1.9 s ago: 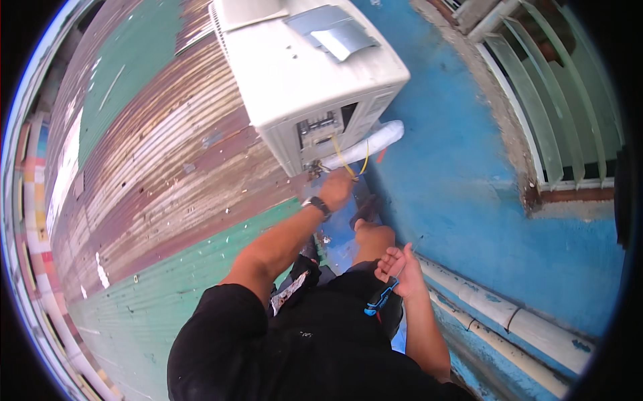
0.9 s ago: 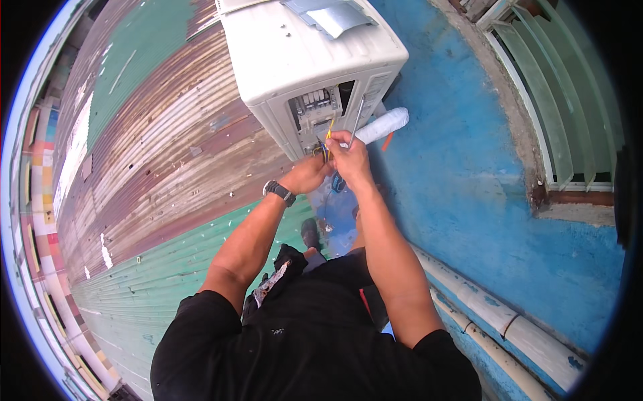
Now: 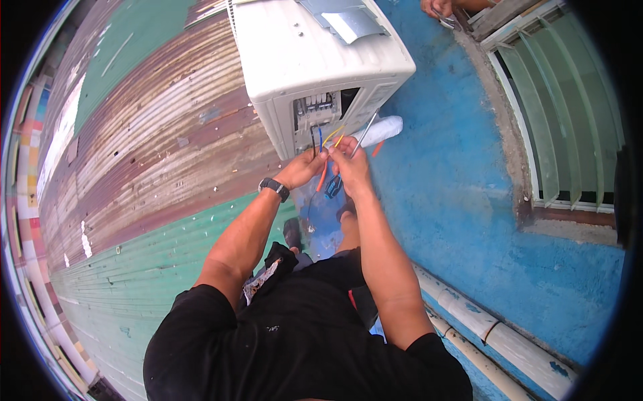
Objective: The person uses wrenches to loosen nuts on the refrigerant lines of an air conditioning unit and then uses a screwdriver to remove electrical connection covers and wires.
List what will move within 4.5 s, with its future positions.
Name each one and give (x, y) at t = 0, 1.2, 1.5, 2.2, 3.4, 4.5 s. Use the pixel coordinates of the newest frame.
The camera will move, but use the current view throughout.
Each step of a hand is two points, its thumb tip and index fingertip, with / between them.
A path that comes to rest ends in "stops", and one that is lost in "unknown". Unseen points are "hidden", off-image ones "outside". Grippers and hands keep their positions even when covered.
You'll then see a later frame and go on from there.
blue and black screwdriver: (348, 162) (351, 165) (362, 241) (351, 170) (352, 161) (361, 152)
bundle of colored electrical wires: (323, 146) (311, 141) (312, 141) stops
left hand: (327, 153)/(323, 165) (320, 139)/(321, 134) (320, 134)/(320, 129) stops
right hand: (331, 147)/(334, 141) (334, 154)/(345, 146) (354, 243)/(353, 220) (357, 188)/(360, 162) (356, 174)/(365, 161) (368, 172)/(373, 149)

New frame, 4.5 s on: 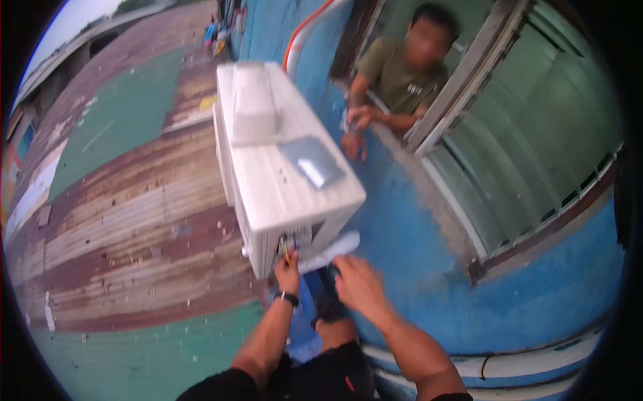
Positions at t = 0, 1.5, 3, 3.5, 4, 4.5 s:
blue and black screwdriver: (333, 265) (328, 257) (325, 257) (325, 259) (346, 287) (333, 273)
bundle of colored electrical wires: (288, 256) hidden (289, 254) (299, 260) (302, 258) (304, 253)
right hand: (340, 278)/(341, 261) (342, 269)/(345, 259) (332, 264)/(338, 256) (336, 261)/(336, 264) (348, 300)/(351, 295) (337, 291)/(345, 277)

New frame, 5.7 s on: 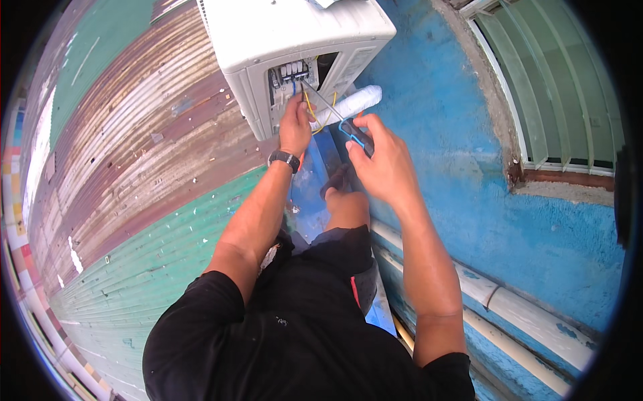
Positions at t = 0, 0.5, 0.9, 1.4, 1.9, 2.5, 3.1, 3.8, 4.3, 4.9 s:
blue and black screwdriver: (342, 120) (344, 119) (342, 115) (340, 110) (345, 108) (344, 106) (349, 109) (342, 104) (343, 100) (348, 97)
right hand: (354, 145)/(363, 128) (354, 141)/(363, 124) (359, 140)/(365, 124) (357, 139)/(359, 120) (349, 131)/(354, 115) (362, 133)/(365, 111) (370, 131)/(368, 111) (358, 128)/(357, 114) (358, 117)/(365, 97) (358, 110)/(365, 106)

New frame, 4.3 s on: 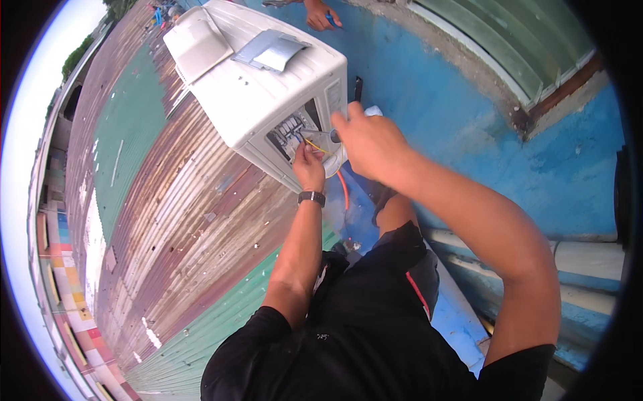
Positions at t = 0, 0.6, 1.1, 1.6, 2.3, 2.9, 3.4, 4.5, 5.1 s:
blue and black screwdriver: (332, 135) (336, 130) (334, 135) (327, 143) (334, 143) (399, 186) (389, 177) (343, 149) (343, 147)
bundle of colored electrical wires: (308, 144) (319, 141) (319, 142) (317, 143) (321, 142) (321, 155) (318, 154) (308, 148) (308, 148)
left hand: (308, 145)/(310, 141) (317, 144)/(319, 140) (317, 145)/(319, 141) (317, 144)/(317, 140) (318, 146)/(319, 142) (343, 158)/(326, 155) (327, 149)/(324, 142) (315, 141)/(314, 135) (314, 142)/(312, 135)
right hand: (349, 143)/(348, 125) (347, 137)/(353, 132) (345, 137)/(348, 133) (344, 155)/(342, 138) (344, 154)/(344, 139) (409, 201)/(411, 192) (399, 196)/(402, 181) (358, 164)/(358, 146) (357, 163)/(357, 145)

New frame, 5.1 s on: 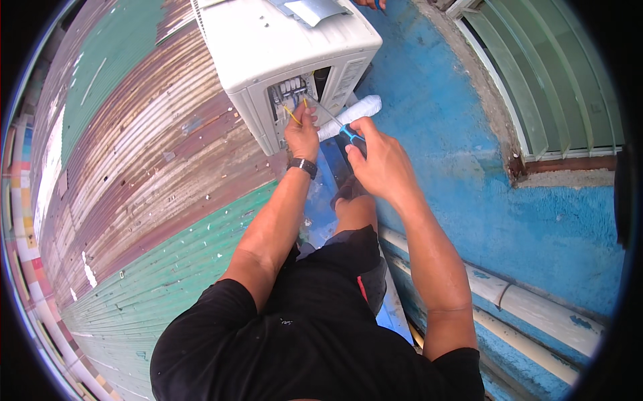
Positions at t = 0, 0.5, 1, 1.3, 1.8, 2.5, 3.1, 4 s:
blue and black screwdriver: (344, 127) (341, 119) (346, 117) (345, 119) (345, 121) (340, 118) (343, 117) (345, 111)
right hand: (353, 148)/(358, 130) (352, 136)/(358, 121) (365, 140)/(360, 120) (362, 144)/(365, 127) (362, 144)/(361, 126) (355, 146)/(359, 129) (358, 141)/(358, 132) (362, 136)/(362, 125)

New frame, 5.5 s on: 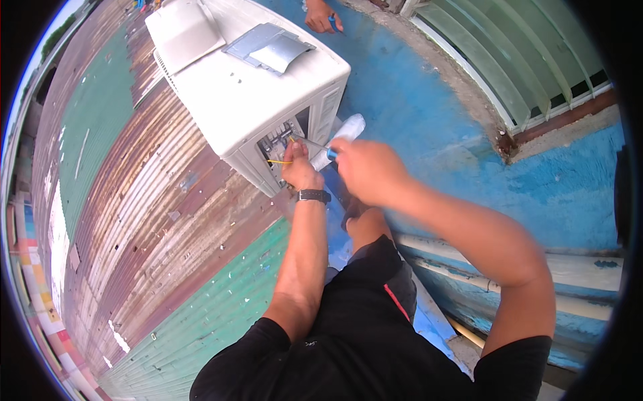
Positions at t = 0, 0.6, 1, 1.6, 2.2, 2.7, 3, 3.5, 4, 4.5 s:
blue and black screwdriver: (328, 150) (333, 148) (326, 151) (362, 156) (345, 154) (341, 150) (340, 152) (337, 149) (338, 145) (337, 150)
bundle of colored electrical wires: (284, 154) (292, 152) (295, 156) (299, 147) stops
left hand: (294, 144)/(293, 140) (301, 143)/(299, 138) (302, 161)/(299, 156) (308, 150)/(306, 145) (305, 152)/(305, 145) (303, 150)/(303, 143) stops
right hand: (347, 160)/(339, 148) (345, 153)/(349, 149) (340, 161)/(341, 147) (377, 181)/(377, 156) (360, 167)/(360, 152) (354, 162)/(354, 147) (354, 164)/(355, 147) (349, 152)/(349, 149) (359, 139)/(351, 147) (355, 163)/(349, 144)

